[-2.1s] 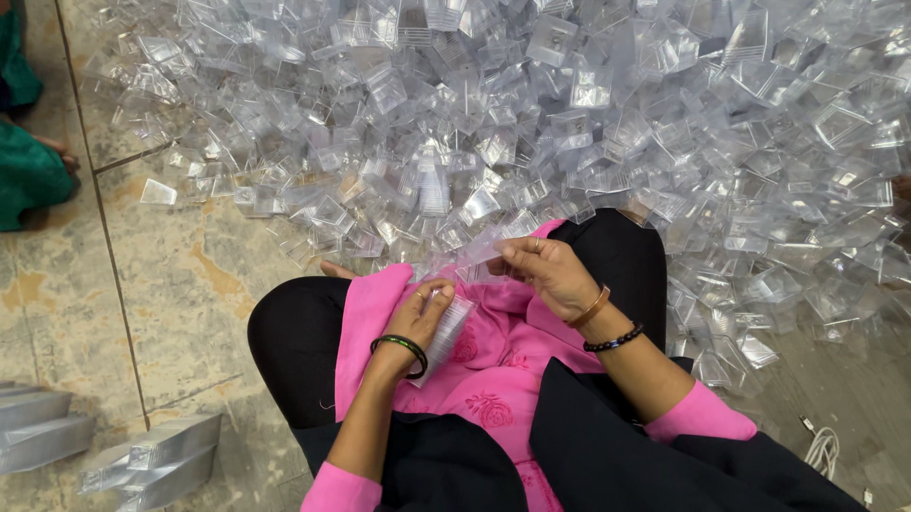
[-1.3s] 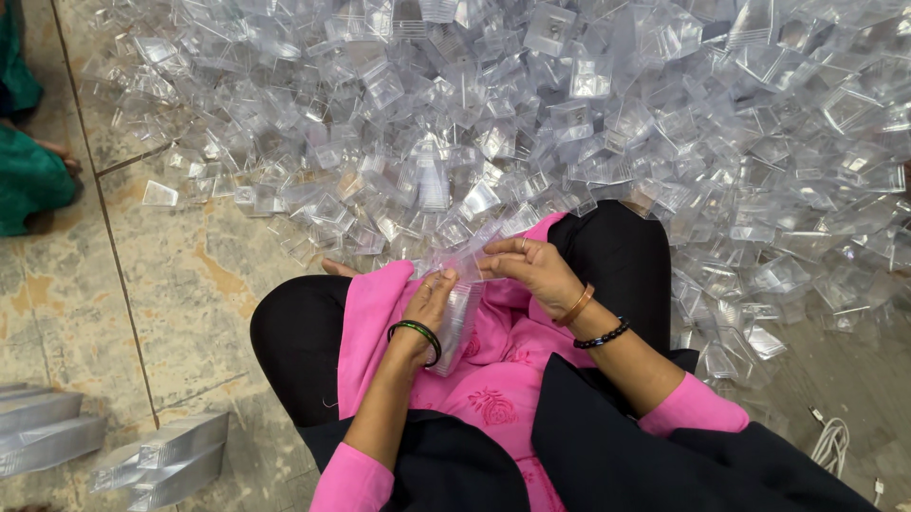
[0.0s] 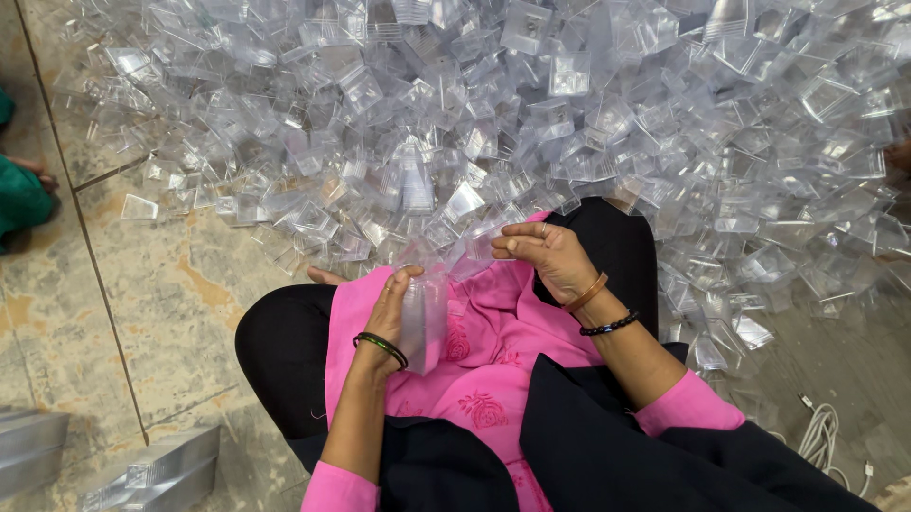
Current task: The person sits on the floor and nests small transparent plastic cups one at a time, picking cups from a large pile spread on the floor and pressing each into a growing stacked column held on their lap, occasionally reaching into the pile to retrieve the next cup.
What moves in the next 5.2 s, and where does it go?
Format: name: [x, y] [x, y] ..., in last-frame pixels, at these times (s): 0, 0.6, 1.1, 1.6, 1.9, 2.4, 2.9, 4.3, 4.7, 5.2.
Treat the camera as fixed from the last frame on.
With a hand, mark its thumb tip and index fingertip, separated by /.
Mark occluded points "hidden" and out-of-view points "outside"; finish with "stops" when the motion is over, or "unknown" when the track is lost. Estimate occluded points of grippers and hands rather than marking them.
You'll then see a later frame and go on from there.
stack of clear plastic cups: [423, 320] [363, 318] [370, 325] [443, 342] [415, 323] [390, 330] [372, 340] [405, 323] [423, 322] [435, 316]
clear plastic cup: [477, 252] [486, 278] [483, 296] [447, 291] hidden hidden hidden hidden hidden hidden
clear plastic cup: hidden hidden hidden hidden hidden hidden hidden [477, 188] [427, 253] hidden
left hand: [400, 276]/[419, 274] [323, 276]/[351, 269] [338, 279]/[364, 274] [442, 304]/[437, 292] [396, 281]/[414, 273] [369, 285]/[389, 277] [348, 296]/[367, 286] [384, 279]/[392, 271] [415, 274]/[423, 268] [421, 268]/[433, 245]
right hand: [514, 244]/[506, 232] [505, 266]/[496, 255] [484, 292]/[486, 278] [477, 274]/[463, 275] [469, 192]/[482, 173] [456, 215]/[452, 198] [408, 215]/[409, 207] [486, 197]/[487, 187] [451, 246]/[441, 236] [442, 258]/[431, 263]

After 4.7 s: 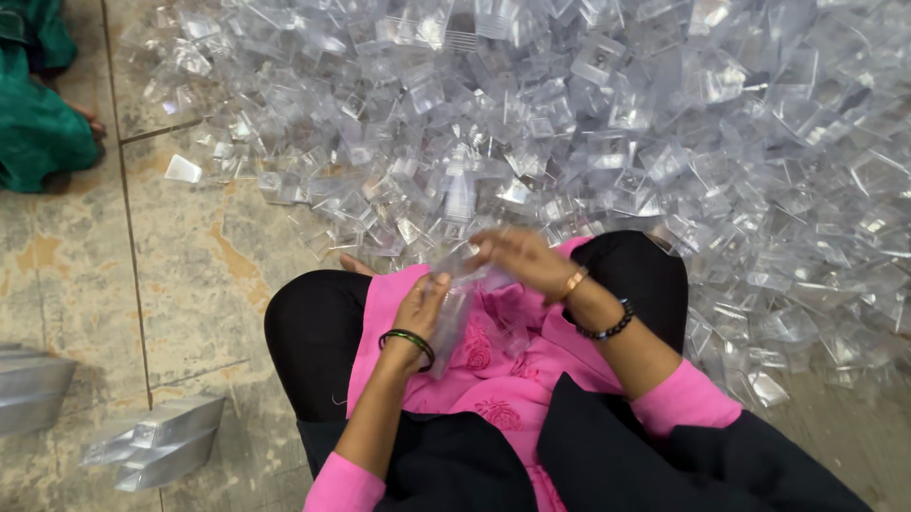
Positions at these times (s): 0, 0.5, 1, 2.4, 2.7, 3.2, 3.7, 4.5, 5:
stack of clear plastic cups: [448, 327] [468, 323] [441, 286] [156, 407] [166, 386] stops
stack of clear plastic cups: hidden hidden hidden hidden [475, 213] [498, 291] [485, 296] [457, 313] [474, 306]
clear plastic cup: hidden hidden hidden hidden hidden hidden hidden [513, 263] [493, 279]
left hand: [442, 278]/[448, 273] [452, 273]/[463, 253] [390, 260]/[414, 235] [204, 373]/[189, 372] [277, 265]/[257, 250] [489, 284]/[498, 268] [505, 309]/[482, 276] [443, 297]/[457, 283] [475, 306]/[474, 282]
right hand: [484, 256]/[474, 246] [476, 267]/[461, 270] [461, 335]/[461, 302] [460, 195]/[452, 173] [491, 202]/[491, 185] [521, 280]/[514, 252] [518, 306]/[510, 291] [538, 282]/[535, 263] [515, 294]/[507, 274]

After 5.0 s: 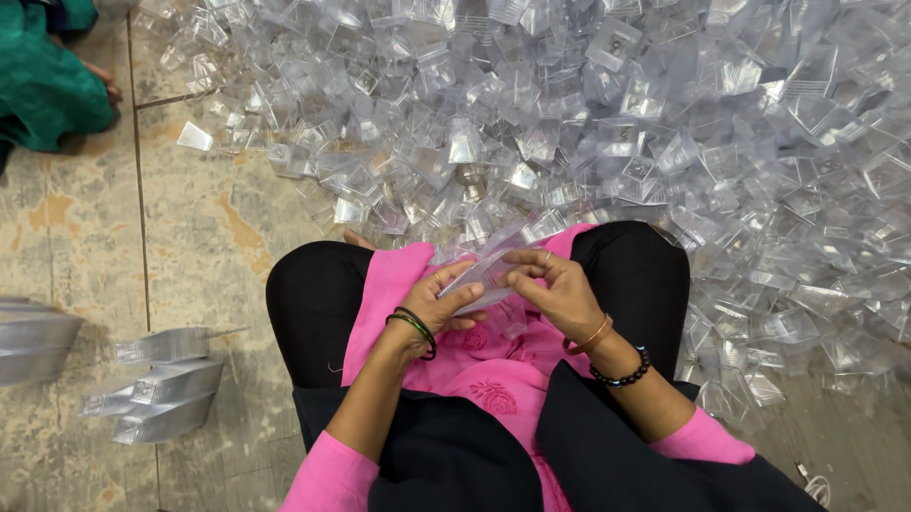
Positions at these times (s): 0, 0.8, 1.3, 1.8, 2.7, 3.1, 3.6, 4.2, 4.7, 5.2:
stack of clear plastic cups: [474, 289] [470, 282] [426, 253] [469, 274] [439, 232] [464, 257] [472, 259] [430, 245] [451, 269] [445, 257]
clear plastic cup: [494, 263] [492, 263] [513, 243] [487, 260] hidden hidden hidden hidden hidden hidden
clear plastic cup: hidden hidden hidden hidden [480, 170] [509, 226] hidden hidden hidden hidden
left hand: [474, 288]/[475, 266] [484, 287]/[470, 259] [436, 252]/[430, 236] [485, 284]/[485, 249] [441, 231]/[422, 191] [468, 259]/[457, 213] [465, 244]/[466, 214] [395, 217]/[422, 213] [455, 235]/[455, 228] [443, 218]/[444, 218]
right hand: [515, 278]/[508, 259] [494, 291]/[492, 268] [534, 251]/[536, 237] [497, 284]/[492, 267] [482, 174]/[483, 147] [545, 194]/[534, 201] [506, 233]/[484, 236] [517, 205]/[522, 185] [468, 195]/[465, 194] [513, 117]/[512, 111]

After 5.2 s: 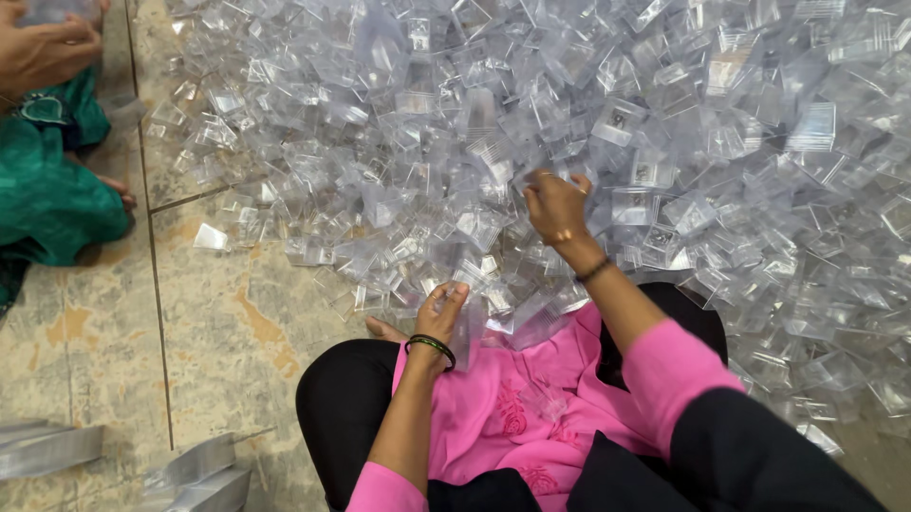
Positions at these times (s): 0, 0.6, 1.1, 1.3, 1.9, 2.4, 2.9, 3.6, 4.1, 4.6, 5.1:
stack of clear plastic cups: [467, 327] [473, 335] [398, 322] [414, 325] [482, 360] [501, 387] [494, 365] [487, 373] [488, 356] [475, 357] [496, 369]
clear plastic cup: [530, 182] [484, 296] hidden hidden hidden hidden hidden hidden hidden hidden hidden
clear plastic cup: hidden hidden hidden [443, 233] [488, 310] hidden hidden hidden hidden hidden hidden
clear plastic cup: hidden hidden hidden hidden hidden hidden hidden hidden hidden [473, 227] [523, 303]
left hand: [462, 289]/[462, 286] [484, 297]/[482, 302] [366, 295]/[385, 284] [399, 284]/[400, 278] [482, 312]/[470, 291] [449, 317]/[496, 315] [425, 309]/[469, 297] [448, 316]/[490, 321] [474, 301]/[483, 299] [454, 305]/[463, 304] [497, 312]/[497, 317]
right hand: [523, 187]/[521, 180] [507, 294]/[494, 286] [453, 233]/[447, 217] [431, 225]/[436, 217] [510, 323]/[492, 302] [533, 341]/[523, 300] [496, 416]/[499, 344] [517, 315]/[514, 274] [509, 244]/[504, 234] [453, 215]/[464, 208] [536, 309]/[520, 298]

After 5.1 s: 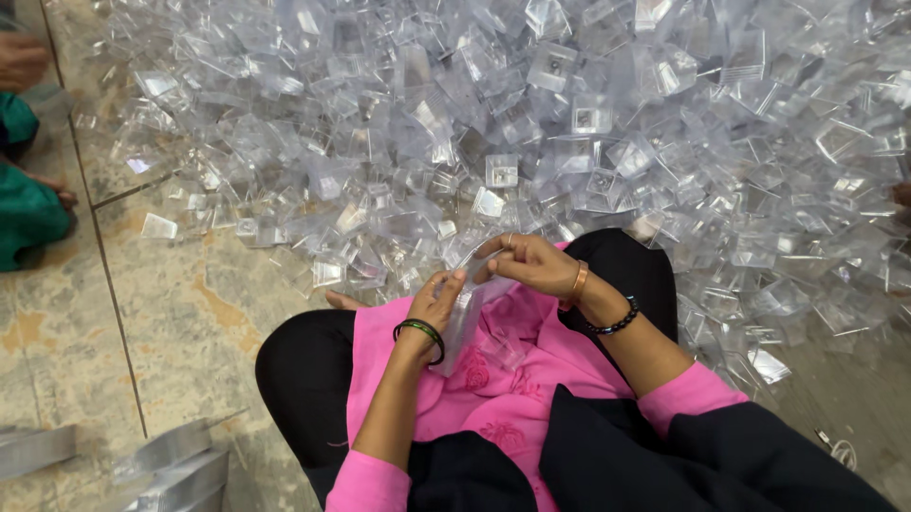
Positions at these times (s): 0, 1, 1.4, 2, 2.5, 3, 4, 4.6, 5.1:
stack of clear plastic cups: [457, 327] [478, 324] [478, 345] [478, 360] [180, 412] [191, 430] stops
short stack of clear plastic cups: hidden hidden hidden hidden hidden [569, 138] [474, 301] [484, 301] [485, 302]
left hand: [459, 274]/[461, 280] [483, 290]/[458, 271] [485, 298]/[468, 281] [475, 308]/[467, 278] [240, 369]/[213, 360] [248, 306]/[216, 305] [454, 271]/[474, 265] [477, 294]/[483, 272] [474, 297]/[480, 275]
right hand: [493, 266]/[478, 257] [513, 286]/[504, 260] [512, 307]/[506, 269] [488, 321]/[473, 311] [555, 206]/[552, 197] [572, 143]/[564, 128] [504, 312]/[492, 285] [510, 296]/[490, 291] [503, 303]/[490, 296]

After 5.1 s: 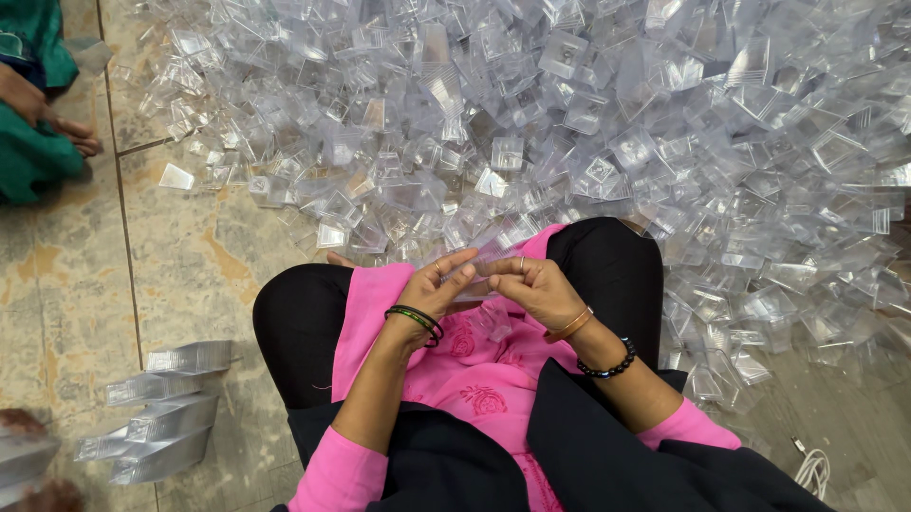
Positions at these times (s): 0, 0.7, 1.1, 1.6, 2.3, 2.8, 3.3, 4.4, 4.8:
short stack of clear plastic cups: [478, 277] [477, 262] [405, 252] [417, 229] [430, 230] [450, 234] [455, 237] [415, 262] [435, 255]
clear plastic cup: hidden hidden hidden [490, 147] [473, 202] [469, 220] [468, 224] hidden hidden
left hand: [468, 269]/[476, 252] [486, 258]/[485, 241] [372, 224]/[396, 227] [398, 230]/[413, 241] [446, 220]/[448, 214] [468, 246]/[449, 207] [467, 249]/[460, 240] [396, 235]/[407, 236] [437, 234]/[437, 234]
right hand: [495, 280]/[484, 273] [487, 274]/[472, 261] [498, 142]/[499, 147] [498, 144]/[497, 151] [489, 191]/[475, 178] [488, 223]/[481, 213] [491, 238]/[483, 226] [471, 139]/[472, 111] [465, 215]/[460, 204]

